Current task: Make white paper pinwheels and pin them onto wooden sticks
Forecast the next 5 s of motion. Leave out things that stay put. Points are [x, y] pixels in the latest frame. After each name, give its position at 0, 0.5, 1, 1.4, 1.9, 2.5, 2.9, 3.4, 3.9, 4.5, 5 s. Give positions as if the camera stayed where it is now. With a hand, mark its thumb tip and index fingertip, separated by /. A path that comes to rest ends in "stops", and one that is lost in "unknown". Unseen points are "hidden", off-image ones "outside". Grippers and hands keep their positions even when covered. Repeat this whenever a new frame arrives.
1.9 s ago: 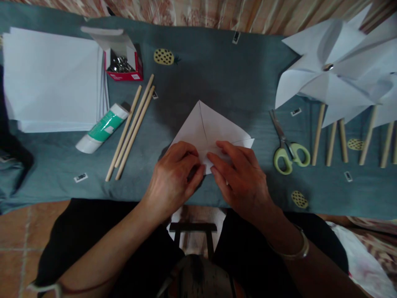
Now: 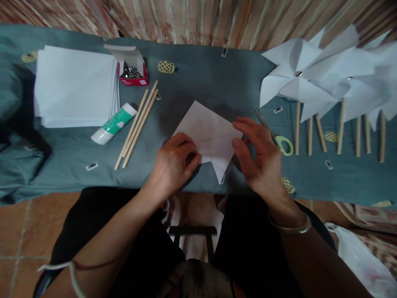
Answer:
white paper pinwheel sheet: [207, 141] [203, 152] [192, 165] [189, 160] [184, 157] stops
left hand: [199, 154]/[197, 157] [197, 165]/[195, 146] [207, 204]/[207, 197] [189, 195]/[194, 193] [181, 187]/[183, 182] [183, 185]/[184, 184] [186, 188]/[187, 180] [183, 185]/[188, 181] stops
right hand: [233, 144]/[229, 126] [235, 150]/[231, 133] [236, 174]/[221, 161] [226, 178]/[207, 171] [202, 180]/[194, 171] [198, 174]/[194, 168] [195, 171]/[191, 167] [199, 172]/[188, 169] [197, 172]/[185, 169] [196, 171]/[184, 163] [198, 171]/[181, 161]

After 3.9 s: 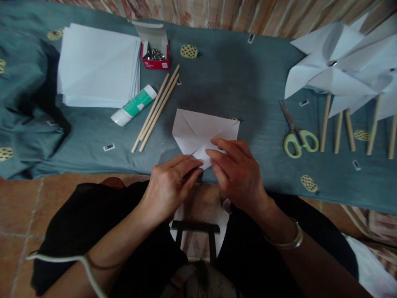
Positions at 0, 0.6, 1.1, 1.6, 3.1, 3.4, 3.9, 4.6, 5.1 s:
white paper pinwheel sheet: [204, 140] [203, 139] [203, 140] [207, 144] [214, 148] [212, 148] stops
left hand: [201, 170]/[205, 167] [200, 169]/[204, 165] [200, 168]/[205, 165] [201, 173]/[203, 165] [212, 181]/[215, 179] [213, 182]/[215, 180] [214, 183]/[225, 171] stops
right hand: [216, 160]/[203, 155] [215, 158]/[202, 150] [217, 158]/[201, 147] [234, 128]/[226, 114] [247, 164]/[234, 158] [235, 164]/[232, 163] [227, 156]/[226, 159] [224, 156]/[221, 159] [223, 157]/[220, 160]

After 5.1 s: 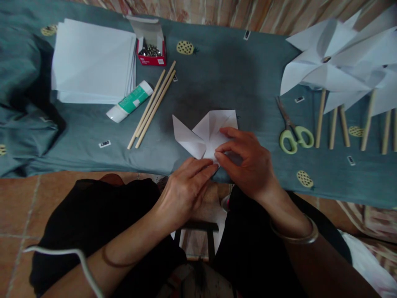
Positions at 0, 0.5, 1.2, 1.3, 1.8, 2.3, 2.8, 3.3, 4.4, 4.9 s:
white paper pinwheel sheet: [208, 141] [208, 141] [207, 140] [208, 140] [207, 140] [208, 140] [205, 140] [207, 142] [202, 136] [218, 142]
left hand: [210, 178]/[222, 169] [210, 179]/[220, 168] [211, 178]/[219, 168] [210, 179]/[218, 168] [208, 178]/[217, 170] [206, 177]/[216, 169] [207, 177]/[215, 173] [206, 177]/[217, 169] [210, 178]/[217, 164] [215, 176]/[219, 167]
right hand: [219, 153]/[216, 156] [219, 154]/[214, 156] [219, 153]/[205, 152] [217, 155]/[204, 151] [214, 158]/[198, 144] [231, 150]/[212, 140] [211, 156]/[193, 144] [238, 130]/[231, 104] [239, 131]/[240, 110] [262, 162]/[248, 148]

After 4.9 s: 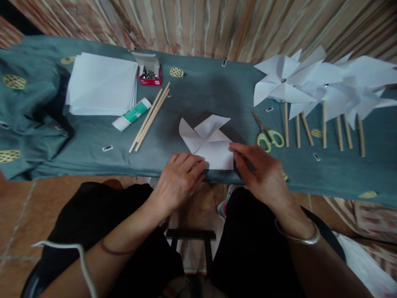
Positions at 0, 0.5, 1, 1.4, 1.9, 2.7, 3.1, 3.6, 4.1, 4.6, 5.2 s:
left hand: [203, 172]/[206, 165] [204, 168]/[207, 165] [203, 168]/[208, 161] [203, 170]/[208, 166] [201, 169]/[208, 164] [203, 172]/[216, 161] stops
right hand: [239, 157]/[228, 148] [236, 160]/[223, 152] [230, 159]/[221, 153] [214, 158]/[207, 150] [216, 154]/[210, 152] [210, 149]/[210, 151] [210, 147]/[209, 151] [211, 148]/[208, 152] [212, 148]/[209, 151] [212, 147]/[209, 152] [213, 148]/[203, 144]

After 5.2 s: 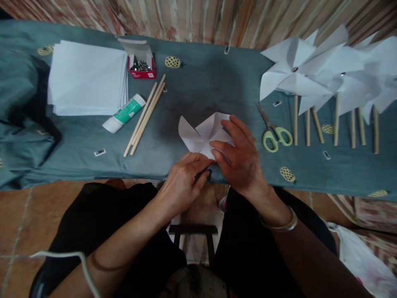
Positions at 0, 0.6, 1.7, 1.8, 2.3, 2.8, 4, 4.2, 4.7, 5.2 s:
left hand: [208, 171]/[220, 165] [208, 170]/[218, 166] [204, 169]/[214, 165] [198, 165]/[206, 163] [174, 153]/[180, 150] [176, 150]/[181, 145] [212, 178]/[219, 167] [211, 172]/[219, 166] [210, 171]/[217, 163] [207, 168]/[215, 160]
right hand: [216, 149]/[205, 145] [217, 152]/[203, 147] [214, 153]/[195, 144] [216, 152]/[198, 145] [221, 158]/[199, 146] [217, 149]/[202, 146] [222, 151]/[210, 146] [222, 154]/[211, 149] [219, 152]/[216, 155] [216, 148]/[213, 154]

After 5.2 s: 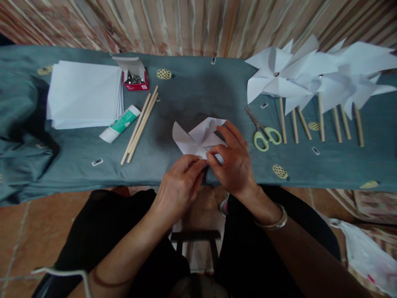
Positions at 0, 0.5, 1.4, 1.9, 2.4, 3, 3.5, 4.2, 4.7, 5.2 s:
left hand: [201, 171]/[209, 162] [202, 172]/[209, 164] [203, 173]/[208, 164] [203, 173]/[208, 166] [180, 157]/[183, 149] [168, 153]/[161, 139] [171, 138]/[189, 142] [204, 150]/[194, 142] [209, 152]/[200, 143] [206, 152]/[201, 145]
right hand: [210, 151]/[207, 157] [207, 151]/[205, 157] [207, 150]/[206, 156] [206, 154]/[192, 146] [205, 162]/[193, 149] [208, 151]/[196, 150] [208, 153]/[193, 150] [213, 170]/[195, 148] [217, 169]/[199, 150] [218, 168]/[201, 153]

